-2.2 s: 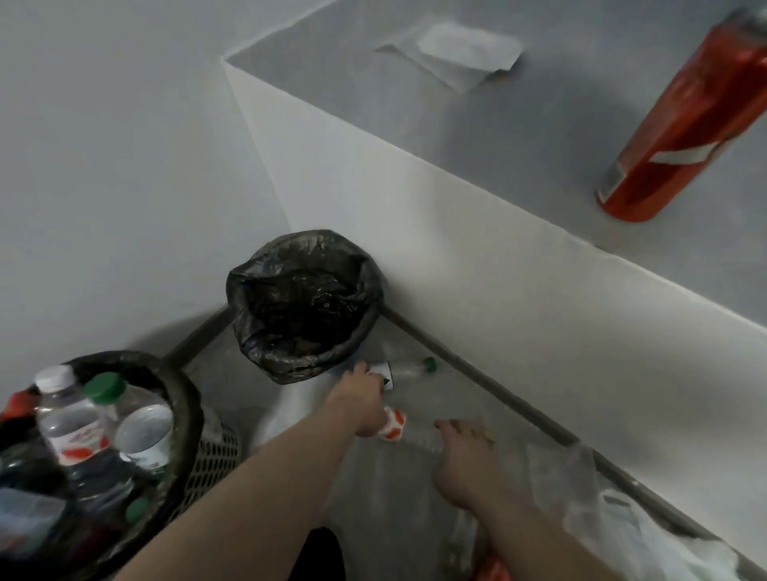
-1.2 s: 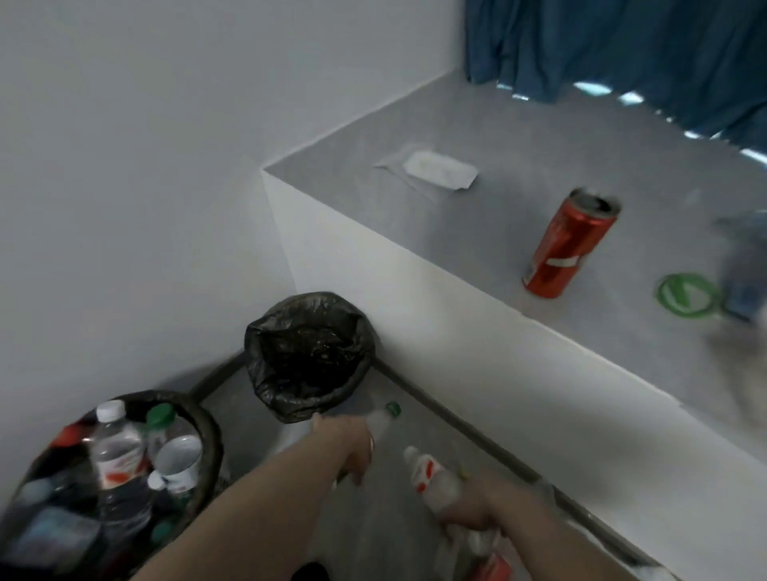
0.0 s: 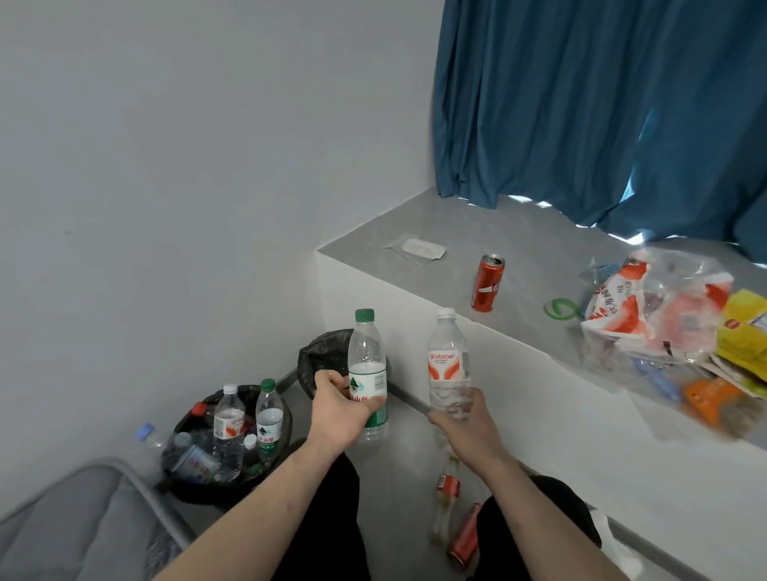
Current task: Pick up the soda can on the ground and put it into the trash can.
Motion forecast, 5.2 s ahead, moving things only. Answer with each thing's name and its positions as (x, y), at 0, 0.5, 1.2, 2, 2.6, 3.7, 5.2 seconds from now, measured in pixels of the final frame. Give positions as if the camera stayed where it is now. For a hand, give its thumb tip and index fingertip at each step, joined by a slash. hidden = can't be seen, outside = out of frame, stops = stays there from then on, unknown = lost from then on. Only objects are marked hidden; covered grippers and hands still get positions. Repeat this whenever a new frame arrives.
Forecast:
clear water bottle with green cap: (368, 375) (324, 367) (221, 435) (240, 420) stops
white-capped bottle with orange and white label: (448, 365) (406, 349) (356, 362) (330, 371) (229, 381) (207, 424) (205, 429)
left hand: (382, 400)/(344, 384) (340, 371)/(316, 362) (236, 422)/(210, 428) (199, 435)/(188, 418) (153, 459)/(149, 450) (156, 463)/(157, 457) (152, 461)/(156, 460)
right hand: (429, 414)/(453, 393) (394, 377)/(412, 370) (351, 393)/(368, 372) (321, 401)/(340, 378) (215, 414)/(238, 384) (206, 454)/(223, 426) (229, 444)/(233, 429)

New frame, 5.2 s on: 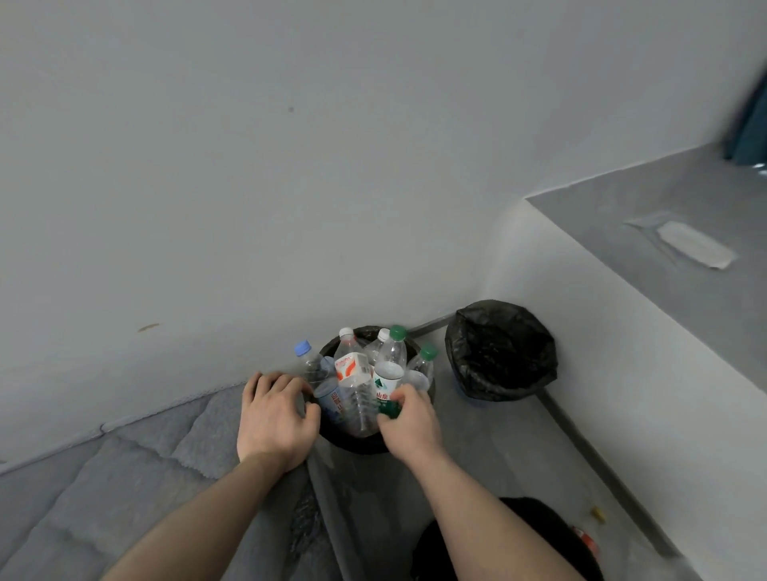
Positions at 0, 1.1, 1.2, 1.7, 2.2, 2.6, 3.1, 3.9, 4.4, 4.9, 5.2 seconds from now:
cola bottle with yellow cap and red label: (586, 539) (586, 539) (586, 539) (586, 539) (586, 539) (580, 558) (647, 532) (428, 352) (388, 370) (406, 374) (415, 380)
red soda can: hidden outside outside outside outside outside outside (622, 416) (520, 428) (521, 435) (520, 438)
left hand: (311, 405)/(312, 401) (687, 560)/(690, 518) outside/(675, 545) outside outside/(604, 573) outside (631, 558)/(651, 570) (417, 419)/(420, 423) (403, 425)/(364, 379) (412, 415)/(385, 378) (412, 425)/(390, 391)
right hand: (381, 413)/(389, 398) outside outside outside outside outside outside (590, 426)/(609, 402) (497, 439)/(511, 420) (501, 447)/(515, 430) (499, 445)/(514, 430)

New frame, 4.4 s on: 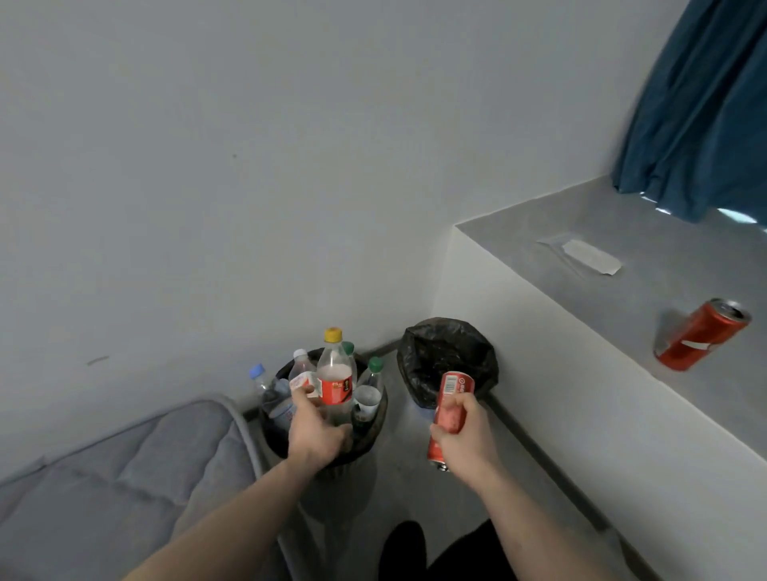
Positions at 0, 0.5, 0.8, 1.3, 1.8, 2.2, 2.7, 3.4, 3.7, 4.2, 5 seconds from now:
cola bottle with yellow cap and red label: (336, 382) (355, 389) (363, 394) (371, 394) (385, 406) (371, 416) (373, 416) (382, 411) stops
red soda can: (451, 418) (455, 427) (455, 430) (459, 430) (459, 429) (463, 430) (458, 427) (374, 404) (316, 363) (309, 363) (308, 367)
left hand: (350, 430)/(313, 391) (362, 423)/(335, 391) (363, 434)/(341, 404) (366, 427)/(343, 395) (355, 437)/(351, 410) (346, 429)/(346, 417) (356, 427)/(355, 411) (243, 400)/(232, 391) (240, 402)/(230, 399) stops
right hand: (432, 430)/(442, 412) (439, 440)/(449, 423) (438, 439)/(448, 423) (438, 433)/(450, 419) (438, 434)/(451, 417) (442, 437)/(454, 418) (439, 436)/(450, 418) (368, 422)/(389, 404) (309, 383)/(329, 365) (297, 381)/(316, 367) (301, 393)/(322, 367)

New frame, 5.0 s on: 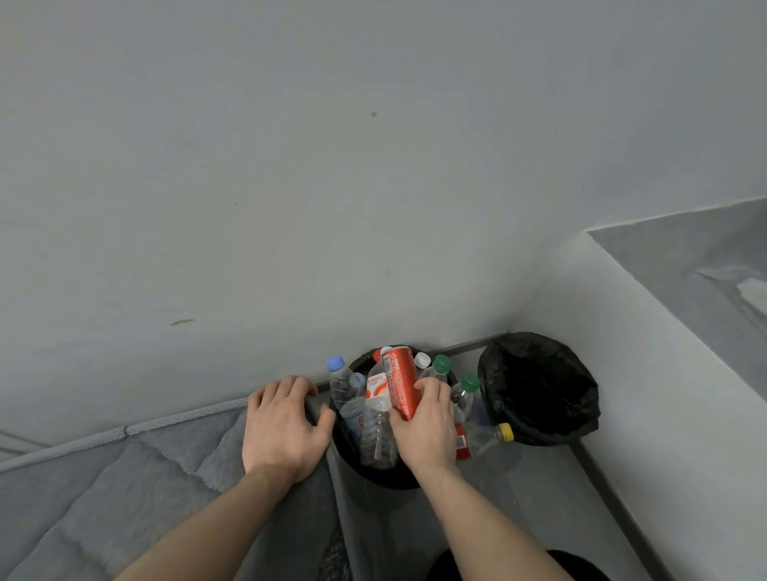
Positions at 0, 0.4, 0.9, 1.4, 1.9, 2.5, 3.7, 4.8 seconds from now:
red soda can: (403, 382) (403, 385) (405, 393) (406, 394) (414, 411) stops
red soda can: outside outside outside outside outside outside outside (365, 395)
left hand: (325, 408)/(316, 402) (325, 408)/(315, 402) (325, 408)/(315, 403) (325, 408)/(315, 405) (367, 400)/(360, 372) outside outside (372, 349)/(342, 346)
right hand: (388, 407)/(416, 383) (393, 413)/(423, 386) (393, 416)/(420, 389) (395, 417)/(425, 391) (567, 464)/(598, 432) outside outside (483, 449)/(486, 421)

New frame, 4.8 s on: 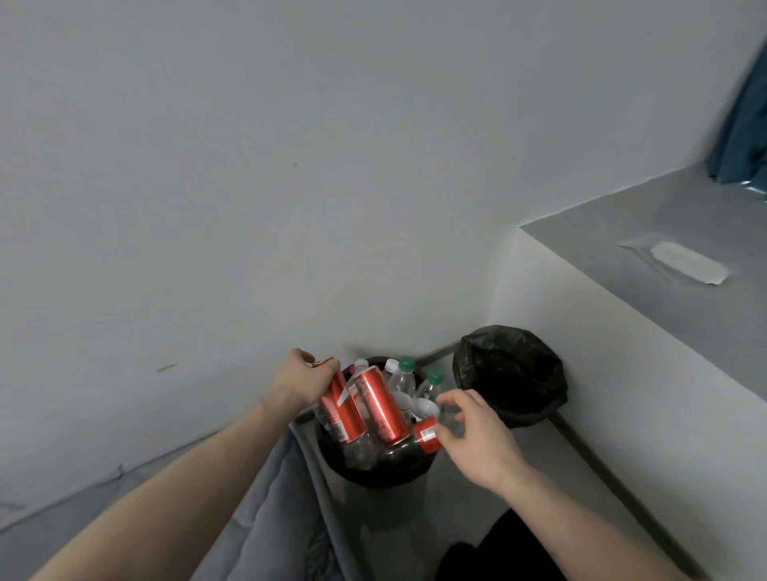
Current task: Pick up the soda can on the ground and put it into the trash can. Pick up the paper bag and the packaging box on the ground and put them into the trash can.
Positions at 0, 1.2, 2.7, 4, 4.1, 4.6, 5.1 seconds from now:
red soda can: (340, 405) (338, 381) (341, 389) hidden hidden hidden hidden
left hand: (334, 360)/(310, 363) (354, 343)/(340, 341) (345, 405)/(327, 373) outside outside unknown
right hand: (435, 425)/(435, 401) (383, 442)/(400, 407) (384, 434)/(409, 397) outside outside unknown

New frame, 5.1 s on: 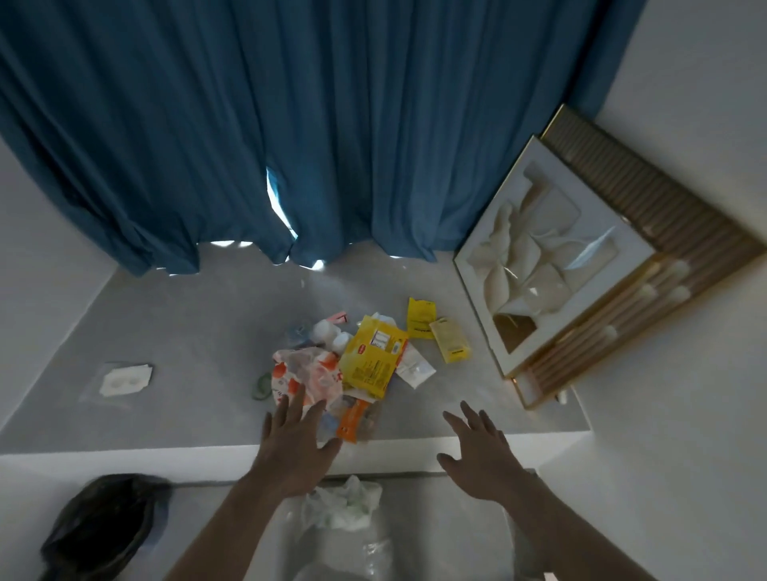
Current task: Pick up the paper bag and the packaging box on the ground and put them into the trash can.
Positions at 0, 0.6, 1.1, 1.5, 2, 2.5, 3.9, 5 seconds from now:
pale yellow pouch: (451, 339) (451, 339) (451, 339) (451, 339) (451, 339) (450, 341) (427, 348) (452, 304)
small bright yellow packet: (421, 317) (421, 317) (421, 317) (421, 317) (421, 317) (421, 317) (388, 338) (405, 317)
large yellow snack bag: (373, 356) (373, 356) (373, 356) (373, 356) (373, 356) (373, 356) (390, 364) (421, 334)
left hand: (340, 433)/(325, 393) (395, 357)/(376, 329) (400, 320)/(384, 295) (425, 303)/(405, 292) (433, 312)/(421, 301) (427, 326)/(422, 315) (378, 341)/(373, 344) (401, 329)/(393, 317)
right hand: (439, 450)/(446, 406) (480, 388)/(487, 355) (476, 330)/(474, 310) (508, 315)/(503, 303) (496, 317)/(492, 309) (452, 333)/(462, 322) (435, 343)/(438, 337) (466, 300)/(469, 298)

